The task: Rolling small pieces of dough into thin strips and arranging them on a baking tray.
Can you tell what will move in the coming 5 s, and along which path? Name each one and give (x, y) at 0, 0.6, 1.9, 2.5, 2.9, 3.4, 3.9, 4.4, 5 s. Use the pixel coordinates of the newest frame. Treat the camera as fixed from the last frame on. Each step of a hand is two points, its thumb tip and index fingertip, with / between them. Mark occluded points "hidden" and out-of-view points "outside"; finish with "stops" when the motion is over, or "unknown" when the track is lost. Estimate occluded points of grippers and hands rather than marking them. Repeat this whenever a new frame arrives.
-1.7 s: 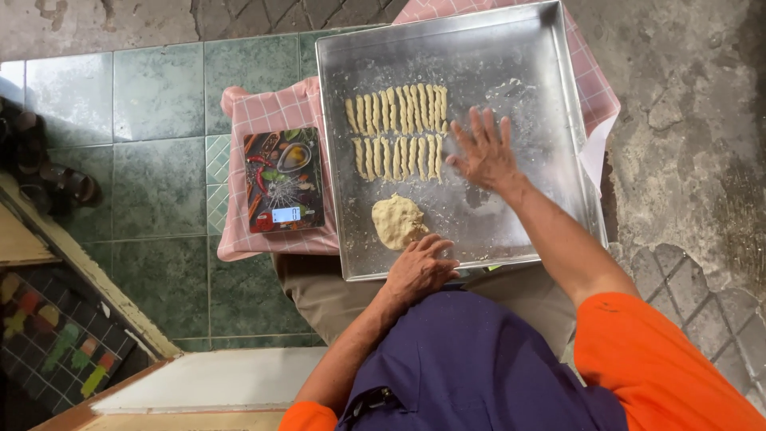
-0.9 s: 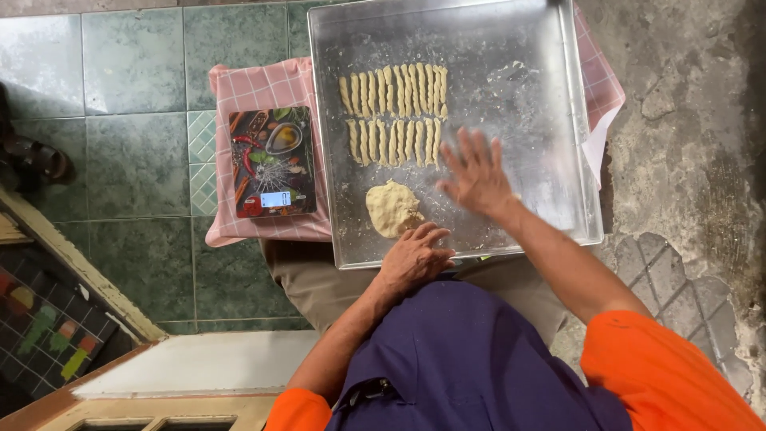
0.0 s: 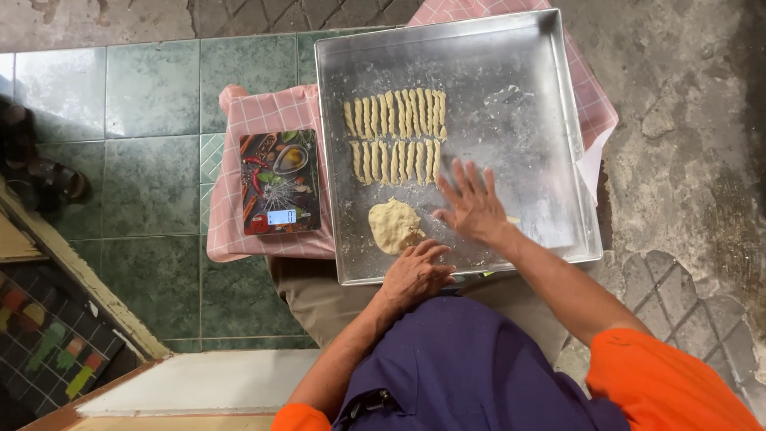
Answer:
thin dough strip: (511, 220) hidden hidden (476, 194) (524, 192) (524, 197) (524, 203) (504, 191) (482, 178)
right hand: (434, 211)/(435, 170) (438, 167)/(451, 132) (450, 163)/(460, 126) (467, 171)/(478, 133) (452, 177)/(459, 141) (459, 147)/(472, 113) (455, 192)/(460, 154) (461, 172)/(471, 136) (476, 161)/(479, 135)

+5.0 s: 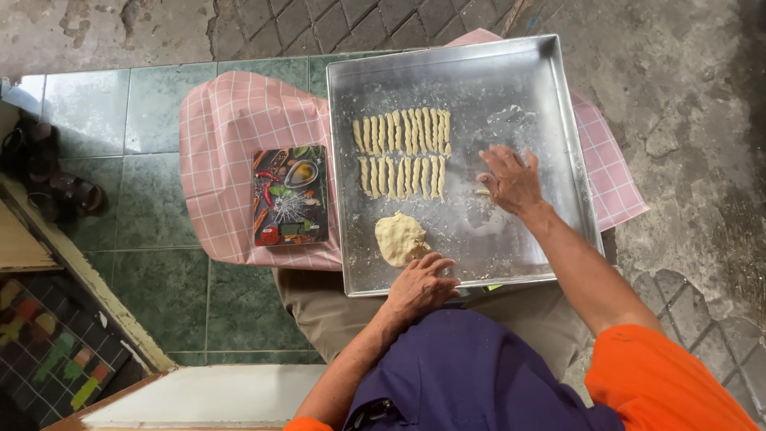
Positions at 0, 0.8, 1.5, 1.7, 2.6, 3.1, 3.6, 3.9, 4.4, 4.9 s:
thin dough strip: (485, 193) (489, 202) (491, 181) (494, 178) (487, 205) (486, 212) (471, 207) (474, 185) (487, 183) (481, 183)
right hand: (478, 177)/(481, 152) (504, 213)/(506, 202) (493, 157)/(509, 127) (497, 147)/(511, 116) (487, 207)/(491, 205) (505, 219)/(510, 205) (468, 208)/(473, 179) (474, 152)/(490, 124) (511, 178)/(506, 166) (483, 186)/(493, 159)

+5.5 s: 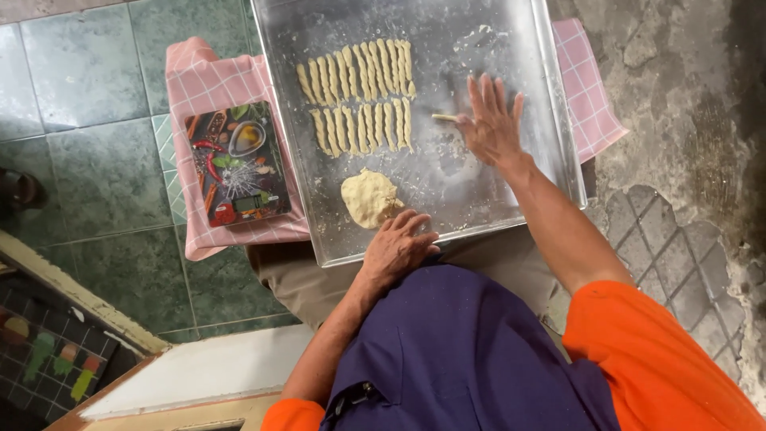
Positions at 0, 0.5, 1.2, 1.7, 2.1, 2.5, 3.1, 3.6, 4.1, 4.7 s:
thin dough strip: (449, 117) (470, 124) (462, 121) (453, 130) (434, 153) (426, 169) (425, 170) (418, 187) (415, 190) (418, 193)
left hand: (436, 251)/(435, 241) (440, 251)/(435, 236) (439, 250)/(434, 236) (429, 235)/(431, 223) (414, 153)/(431, 142) (424, 165)/(426, 151) (424, 171)/(423, 160) (414, 189)/(412, 170) (412, 194)/(408, 180) (408, 199)/(405, 188)
right hand: (459, 115)/(471, 76) (499, 138)/(504, 127) (460, 131)/(480, 101) (467, 138)/(469, 135) (448, 152)/(442, 144) (435, 153)/(432, 149) (428, 166)/(427, 161) (428, 187)/(424, 183) stops

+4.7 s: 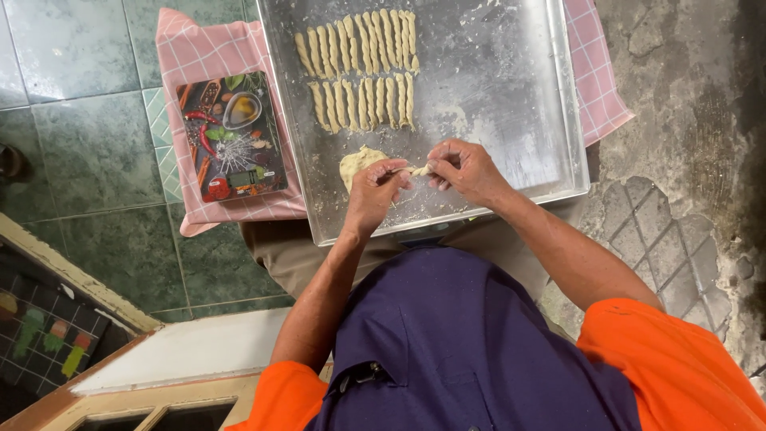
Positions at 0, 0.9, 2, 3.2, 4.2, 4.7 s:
thin dough strip: (418, 171) (414, 173) (415, 170) (425, 112) (418, 99) (416, 98)
left hand: (407, 177)/(404, 166) (394, 183)/(396, 171) (389, 180)/(395, 170) (421, 142)/(426, 142) (417, 134)/(423, 127) (419, 142)/(420, 135)
right hand: (430, 164)/(428, 161) (430, 179)/(428, 165) (433, 167)/(430, 156) (428, 89)/(427, 92) (416, 71)/(416, 78) (411, 70)/(412, 74)

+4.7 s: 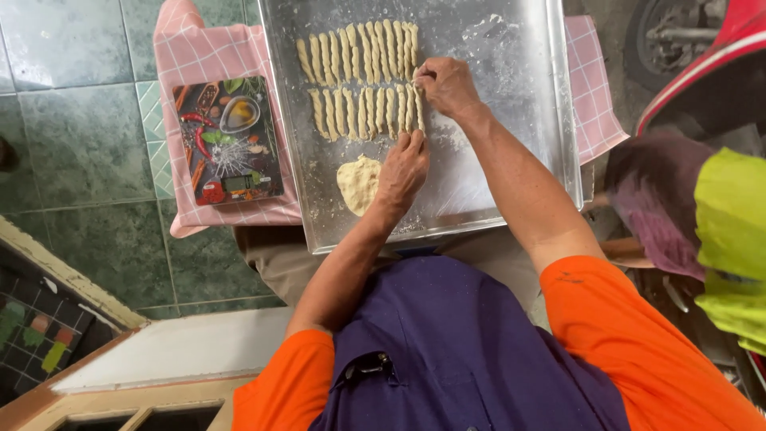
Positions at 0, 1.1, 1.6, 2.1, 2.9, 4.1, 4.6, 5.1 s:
right hand: (416, 79)/(416, 84) (420, 79)/(422, 83) (420, 76)/(414, 84) (441, 78)/(417, 85) (432, 91)/(421, 89) (422, 81)/(421, 83) (442, 78)/(418, 83) (446, 88)/(418, 80)

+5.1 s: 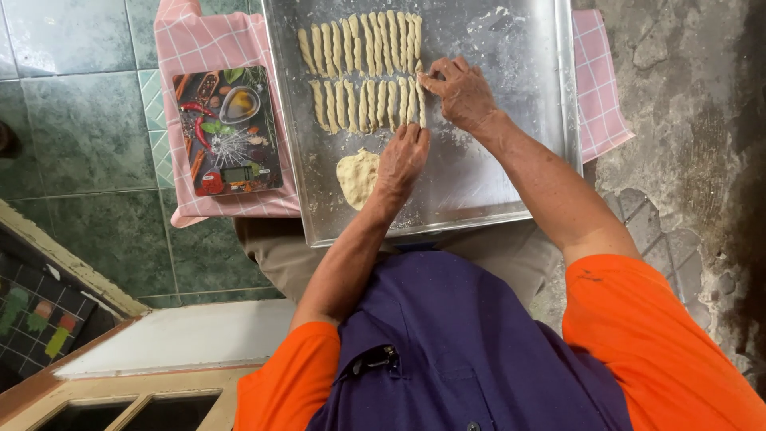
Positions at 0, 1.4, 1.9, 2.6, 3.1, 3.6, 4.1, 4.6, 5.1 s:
left hand: (419, 146)/(425, 133) (421, 146)/(424, 135) (413, 155)/(417, 157) (392, 180)/(400, 179) (400, 184)/(405, 182) (397, 184)/(404, 180) (404, 185)/(411, 182) (402, 186)/(404, 180) (395, 186)/(394, 187)
right hand: (450, 85)/(422, 76) (435, 130)/(423, 131) (425, 138)/(427, 131) (428, 134)/(429, 127) (440, 145)/(429, 143) (440, 146)/(427, 130) (437, 147)/(427, 141) (438, 149)/(428, 136) (445, 119)/(450, 120)

